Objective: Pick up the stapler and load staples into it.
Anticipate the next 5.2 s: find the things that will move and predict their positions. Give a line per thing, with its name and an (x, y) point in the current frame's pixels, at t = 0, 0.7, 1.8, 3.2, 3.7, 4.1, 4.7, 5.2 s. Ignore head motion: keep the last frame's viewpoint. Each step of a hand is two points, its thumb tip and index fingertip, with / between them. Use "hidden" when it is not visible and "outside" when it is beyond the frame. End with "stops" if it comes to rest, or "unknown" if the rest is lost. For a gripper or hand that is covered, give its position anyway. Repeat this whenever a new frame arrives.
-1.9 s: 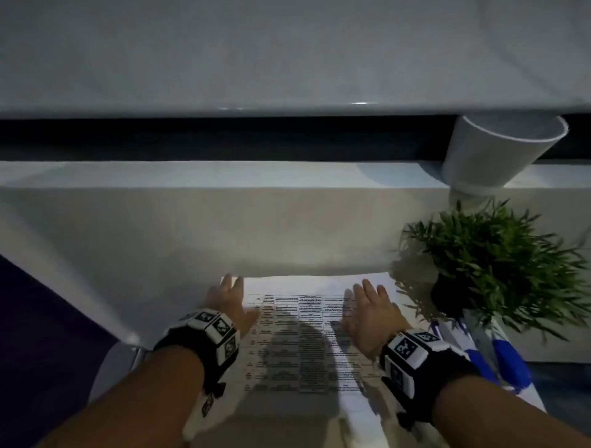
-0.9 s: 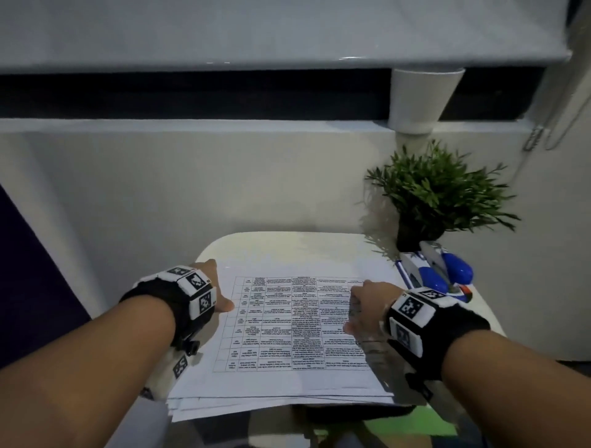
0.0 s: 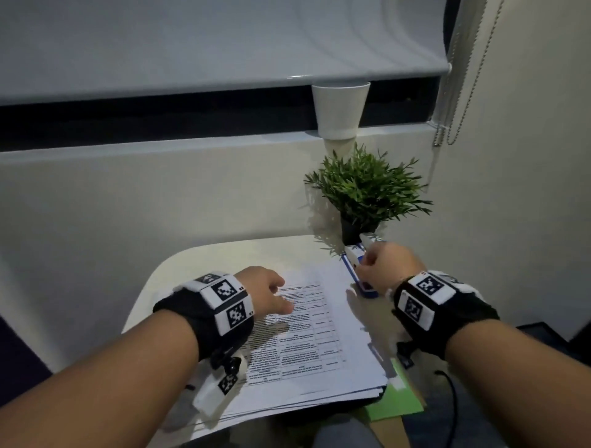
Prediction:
blue and white stapler: (371, 242) (388, 254) (303, 319) (322, 331) (320, 326) (320, 326) (295, 327) (291, 328)
stack of printed papers: (286, 342) (277, 363) stops
set of printed sheets: (286, 334) (277, 357) stops
strip of metal staples: hidden hidden hidden hidden (391, 290) (392, 289) (322, 315) (319, 317)
left hand: (294, 305)/(282, 280) (356, 273)/(349, 250) (303, 306)/(297, 285) (322, 314)/(316, 286) (314, 318)/(317, 315) (314, 317)/(318, 310) (263, 327)/(267, 312) (262, 328)/(268, 312)
right hand: (363, 267)/(364, 271) (389, 242)/(386, 234) (336, 329)/(333, 313) (387, 296)/(386, 287) (400, 286)/(393, 277) (404, 293)/(401, 292) (330, 322)/(326, 311) (327, 328)/(323, 314)

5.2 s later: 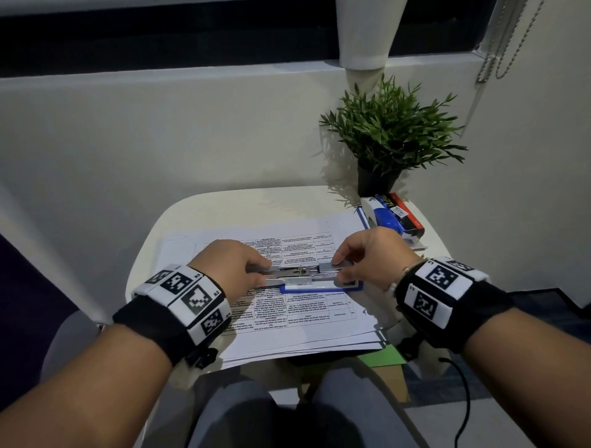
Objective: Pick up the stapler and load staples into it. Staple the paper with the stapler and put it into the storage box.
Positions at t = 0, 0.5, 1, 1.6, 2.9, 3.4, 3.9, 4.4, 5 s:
blue and white stapler: (297, 277) (299, 278) (292, 278) (306, 273) (324, 289) (302, 262) (305, 260) (313, 148) (227, 164)
set of printed sheets: (277, 300) (277, 300) (277, 300) (277, 300) (277, 300) (277, 300) (239, 284) (242, 278) (210, 292)
left hand: (267, 276)/(273, 260) (266, 276)/(271, 259) (236, 294)/(239, 266) (291, 251)/(301, 202) (302, 277)/(304, 271) (174, 248)/(169, 223) (177, 232)/(176, 220) (192, 202)/(197, 200) (187, 218)/(187, 231)
right hand: (335, 279)/(332, 265) (335, 279)/(331, 267) (349, 277)/(346, 251) (349, 289)/(348, 263) (289, 279)/(319, 294) (296, 240)/(293, 252) (299, 238)/(287, 248) (319, 98)/(301, 111) (219, 115)/(210, 140)

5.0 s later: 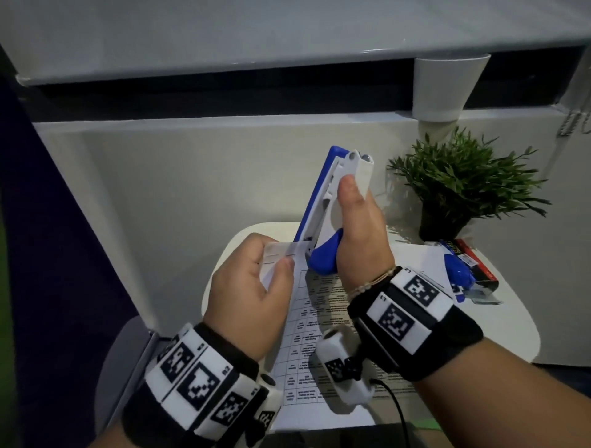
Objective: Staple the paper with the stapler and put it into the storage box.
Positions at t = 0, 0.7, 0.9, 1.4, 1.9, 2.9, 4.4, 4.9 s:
blue and white stapler: (331, 209) (331, 213) (357, 207) (370, 269) (370, 293) (325, 244) (378, 293) (345, 237)
set of printed sheets: (316, 323) (313, 329) (321, 328) (325, 354) (333, 360) (320, 351) (336, 369) (332, 368)
left hand: (290, 252)/(288, 264) (299, 267)/(295, 276) (275, 256)/(273, 270) (268, 320)/(281, 319) (278, 334)/(287, 332) (289, 288)/(290, 287) (282, 361)/(294, 364) (271, 299)/(271, 292)
right hand: (337, 171)/(315, 187) (336, 183)/(315, 202) (372, 177)/(349, 180) (388, 235)/(367, 234) (372, 262)/(365, 269) (332, 211)/(315, 230) (399, 262)/(374, 265) (351, 199)/(338, 205)

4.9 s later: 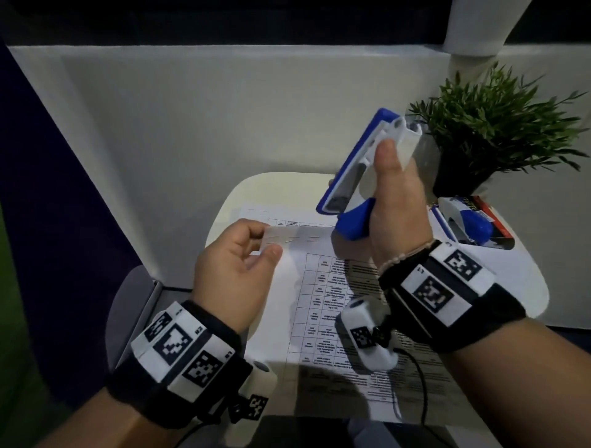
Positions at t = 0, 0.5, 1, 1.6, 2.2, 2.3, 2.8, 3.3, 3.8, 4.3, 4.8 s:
blue and white stapler: (364, 176) (351, 182) (346, 183) (381, 169) (379, 242) (376, 242) (354, 168) (351, 176) (408, 180) (382, 232) (381, 194)
set of printed sheets: (344, 309) (343, 298) (341, 297) (341, 298) (335, 297) (334, 297) (340, 288) (341, 286) (323, 284) (329, 286) (233, 218)
left hand: (278, 243)/(279, 234) (280, 241)/(291, 231) (283, 244)/(292, 237) (257, 239)/(257, 235) (275, 288)/(283, 294) (269, 273)/(288, 275) (269, 227)/(267, 225) (287, 234)/(286, 230) (249, 234)/(258, 225) (263, 274)/(283, 259) (143, 196)/(147, 182)
right hand: (377, 128)/(359, 140) (362, 143)/(339, 163) (356, 141)/(339, 168) (394, 134)/(377, 139) (393, 202)/(377, 208) (389, 198)/(381, 196) (385, 113)/(349, 134) (368, 134)/(356, 174) (437, 140)/(426, 139) (409, 189)/(393, 206) (410, 155)/(399, 167)

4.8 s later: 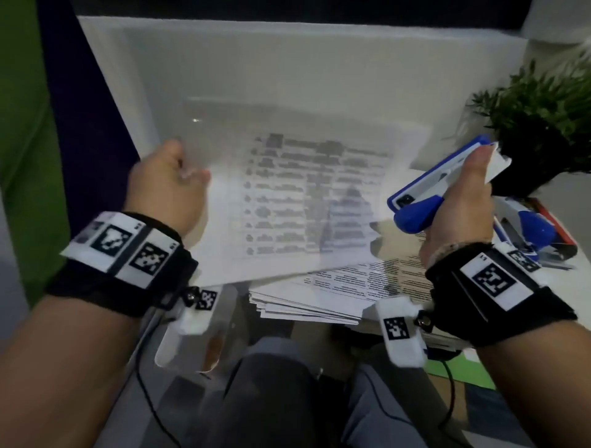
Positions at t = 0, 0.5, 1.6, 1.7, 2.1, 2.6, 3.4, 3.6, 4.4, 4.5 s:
blue and white stapler: (440, 185) (345, 206) (404, 219) (421, 228) (424, 234) (426, 229) (412, 142) (407, 142) (417, 234) (422, 238)
set of printed sheets: (300, 194) (106, 230) (196, 338) (196, 338) (196, 338) (196, 338) hidden hidden hidden hidden
set of printed sheets: (351, 282) (351, 282) (351, 282) (351, 282) (367, 250) (393, 241) (407, 263) (395, 260) (379, 267) (378, 273)
left hand: (204, 167)/(207, 154) (31, 201)/(45, 189) (264, 198)/(255, 186) (285, 197)/(276, 175) (286, 196)/(288, 183) (292, 178)/(295, 182) (330, 210)/(340, 205) (329, 213)/(338, 222) (278, 223)/(306, 208) (291, 245)/(317, 234)
right hand: (483, 144)/(461, 158) (375, 181)/(354, 193) (447, 188)/(414, 194) (464, 195)/(430, 204) (462, 207)/(432, 209) (431, 198)/(427, 208) (449, 83)/(404, 120) (443, 88)/(400, 125) (456, 174)/(420, 208) (460, 184)/(418, 217)

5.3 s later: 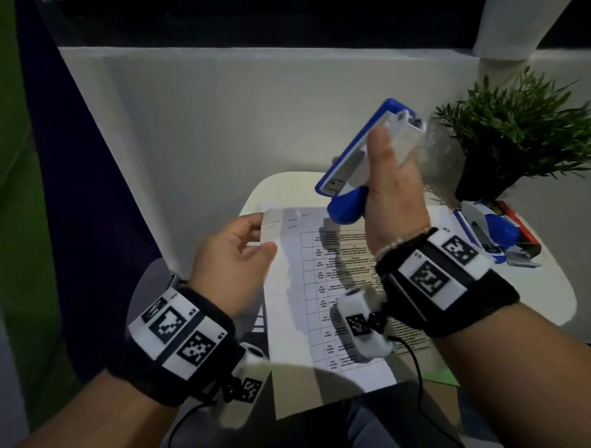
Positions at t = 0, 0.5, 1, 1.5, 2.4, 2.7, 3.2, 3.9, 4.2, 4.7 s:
blue and white stapler: (362, 161) (337, 178) (356, 172) (391, 236) (353, 159) (348, 162) (337, 159) (381, 214) (377, 233) (386, 165)
set of printed sheets: (346, 286) (342, 283) (346, 280) (340, 282) (338, 277) (341, 275) (346, 273) (328, 268) (331, 280) (333, 274)
left hand: (274, 241)/(283, 219) (288, 244)/(298, 218) (277, 242)/(283, 221) (277, 275)/(294, 275) (255, 239)/(273, 215) (258, 237)/(279, 211) (266, 238)/(288, 215) (236, 230)/(261, 210) (256, 278)/(286, 264) (267, 239)/(286, 217)
right hand: (366, 116)/(360, 129) (343, 134)/(331, 160) (369, 127)/(356, 144) (389, 204)/(407, 211) (350, 120)/(356, 124) (347, 126)/(348, 134) (331, 118)/(332, 146) (381, 171)/(389, 184) (375, 197)/(393, 205) (384, 136)/(394, 142)

